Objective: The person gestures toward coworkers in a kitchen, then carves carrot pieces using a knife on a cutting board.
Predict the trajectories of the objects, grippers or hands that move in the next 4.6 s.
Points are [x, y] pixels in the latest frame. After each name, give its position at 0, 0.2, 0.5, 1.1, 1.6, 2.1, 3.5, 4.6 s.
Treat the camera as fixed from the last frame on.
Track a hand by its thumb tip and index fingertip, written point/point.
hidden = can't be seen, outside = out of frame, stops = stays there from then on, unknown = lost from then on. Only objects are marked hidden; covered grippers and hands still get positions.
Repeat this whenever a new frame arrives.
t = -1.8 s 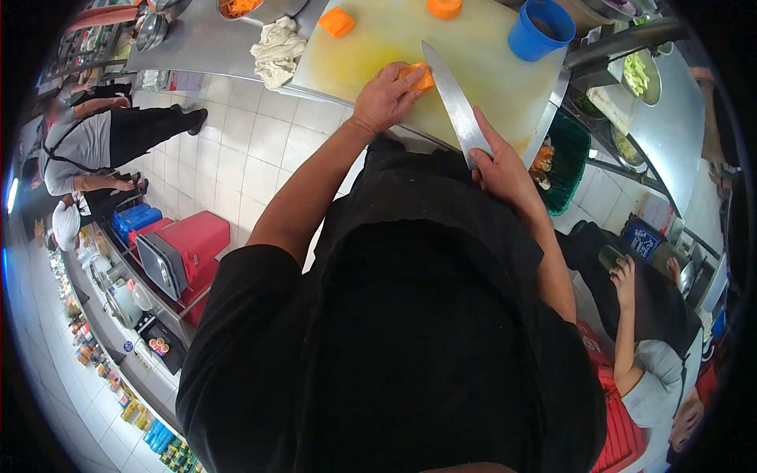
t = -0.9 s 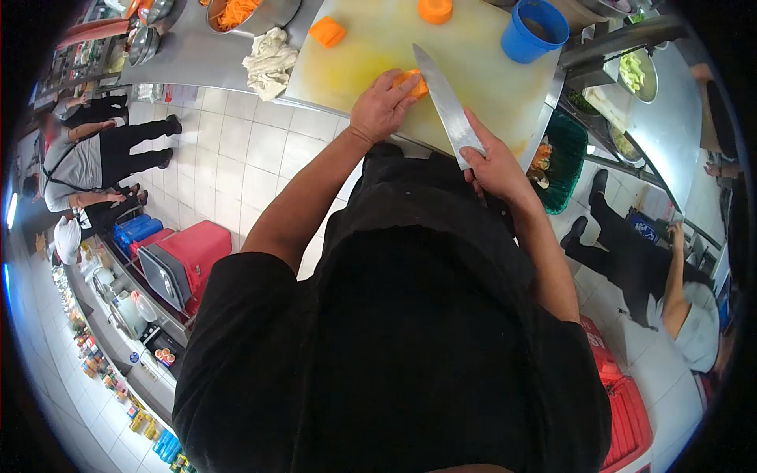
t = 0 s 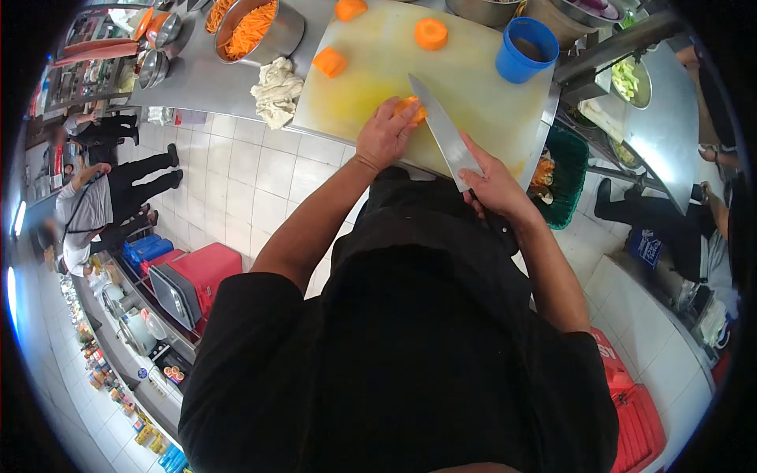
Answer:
large chef's knife with black handle: [455, 151] [455, 157] [457, 160] [450, 158] [459, 154] [455, 159] [430, 177] [436, 169]
right hand: [463, 176]/[463, 137] [464, 184]/[464, 144] [467, 188]/[466, 147] [456, 181]/[457, 143] [466, 172]/[461, 132] [457, 176]/[456, 137] [428, 195]/[441, 152] [436, 195]/[446, 149]

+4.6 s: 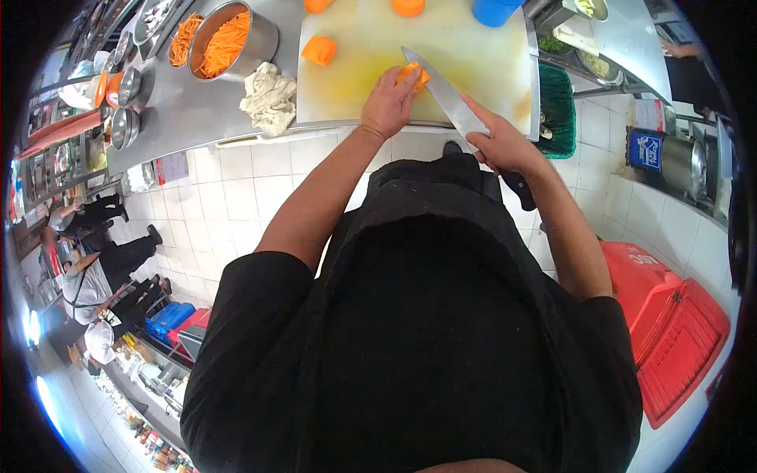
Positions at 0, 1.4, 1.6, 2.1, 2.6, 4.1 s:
right hand: [471, 139]/[463, 96] [468, 136]/[458, 93] [474, 134]/[459, 91] [471, 134]/[458, 89] [482, 133]/[471, 90] [492, 138]/[478, 94]

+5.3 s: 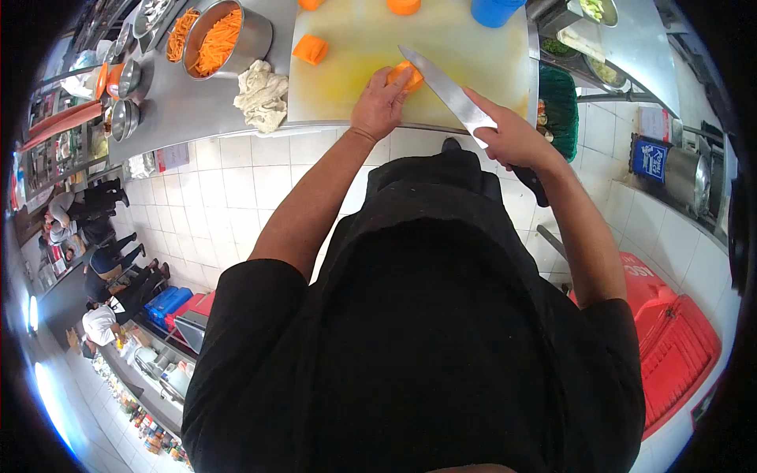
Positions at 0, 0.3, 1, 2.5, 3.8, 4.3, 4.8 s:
large chef's knife with black handle: [471, 115] [472, 117] [472, 118] [492, 135] [476, 127] [465, 124] [463, 123]
peeled carrot chunk: [407, 77] [406, 76] [406, 74] [391, 68] [384, 62] stops
thin carrot slice: hidden hidden hidden [457, 78] [435, 94] stops
left hand: [404, 92]/[409, 70] [403, 93]/[408, 70] [405, 92]/[410, 68] [387, 71]/[388, 58] [428, 101]/[432, 96] stops
right hand: [481, 133]/[465, 87] [483, 136]/[468, 92] [484, 140]/[469, 96] [497, 160]/[496, 118] [493, 165]/[487, 122] [492, 167]/[471, 121] [490, 167]/[469, 119]

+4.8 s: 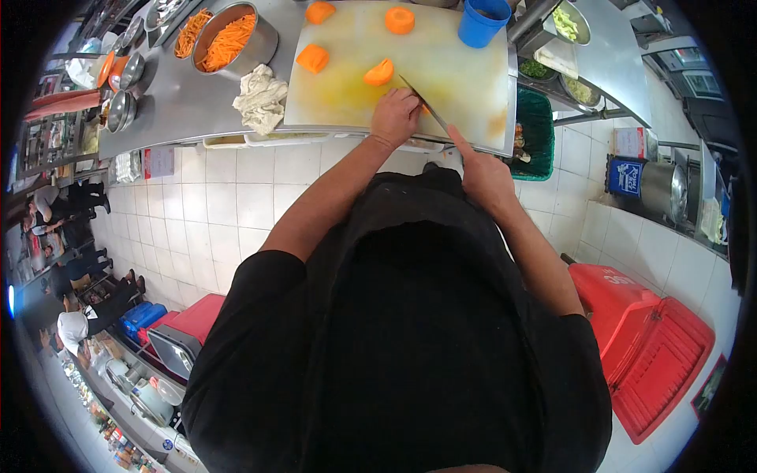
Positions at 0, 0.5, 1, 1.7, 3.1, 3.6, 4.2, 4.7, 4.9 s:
large chef's knife with black handle: [448, 129] [474, 137] [450, 142] [268, 44] [445, 141] [466, 136] [461, 118] [469, 115] [467, 122]
peeled carrot chunk: [380, 73] [380, 73] [380, 73] hidden [387, 81] [391, 78] [404, 72] stops
thin carrot slice: [423, 109] [427, 100] [429, 104] [223, 34] hidden hidden hidden hidden hidden
left hand: [417, 108]/[418, 105] [419, 109]/[419, 105] [422, 107]/[432, 99] [215, 45]/[219, 29] [382, 101]/[378, 77] [385, 77]/[381, 60] [392, 60]/[393, 56] [398, 74]/[388, 58] [398, 77]/[388, 61]
right hand: [473, 170]/[454, 124] [480, 156]/[482, 131] [461, 162]/[459, 134] [274, 52]/[259, 22] [453, 168]/[458, 135] [477, 156]/[473, 125] [471, 129]/[463, 99] [475, 129]/[469, 96] [476, 137]/[470, 101]

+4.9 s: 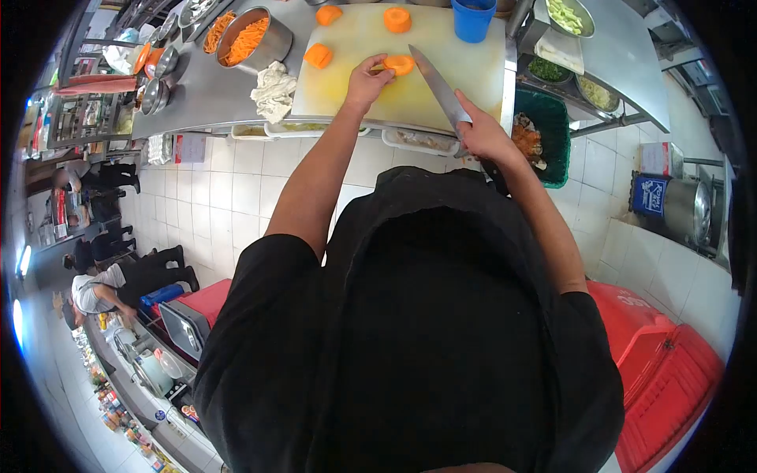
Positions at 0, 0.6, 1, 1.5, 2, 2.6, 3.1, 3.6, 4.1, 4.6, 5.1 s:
large chef's knife with black handle: [454, 111] [437, 102] [435, 101] [429, 95] [428, 89] [425, 88] [427, 90] [452, 98] [449, 99] [445, 98] [453, 94]
right hand: [462, 125]/[458, 91] [458, 131]/[440, 90] [458, 131]/[437, 94] [453, 128]/[433, 94] [452, 121]/[432, 91] [449, 118]/[430, 87] [447, 122]/[430, 90] [459, 110]/[450, 81] [455, 107]/[446, 81] [447, 103]/[439, 77] [456, 99]/[452, 73]

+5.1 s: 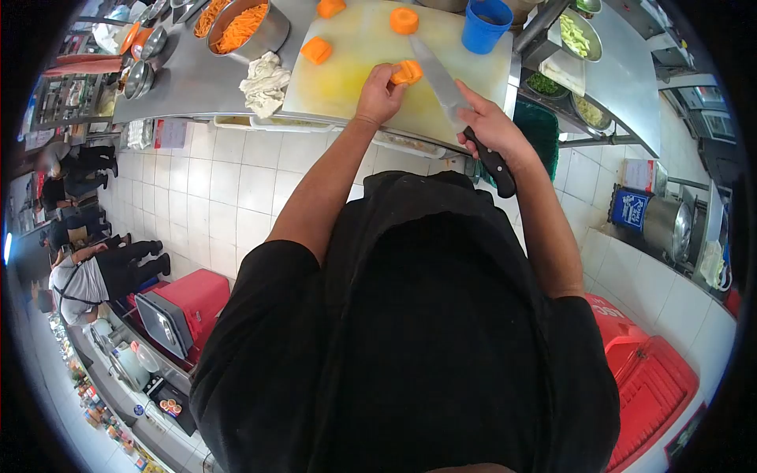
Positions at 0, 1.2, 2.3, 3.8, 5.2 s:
large chef's knife with black handle: [458, 109] [460, 116] [458, 103] [445, 125] [324, 49]
peeled carrot chunk: [406, 73] [394, 96] [372, 82] stops
thin carrot slice: hidden hidden [422, 104] [428, 109] [281, 6]
left hand: [404, 85]/[399, 67] [391, 101]/[387, 88] [361, 91]/[353, 78] [424, 102]/[424, 100] [292, 36]/[292, 7]
right hand: [461, 115]/[458, 86] [399, 89]/[395, 88] [472, 138]/[477, 118] [461, 177]/[452, 127] [332, 54]/[323, 22]

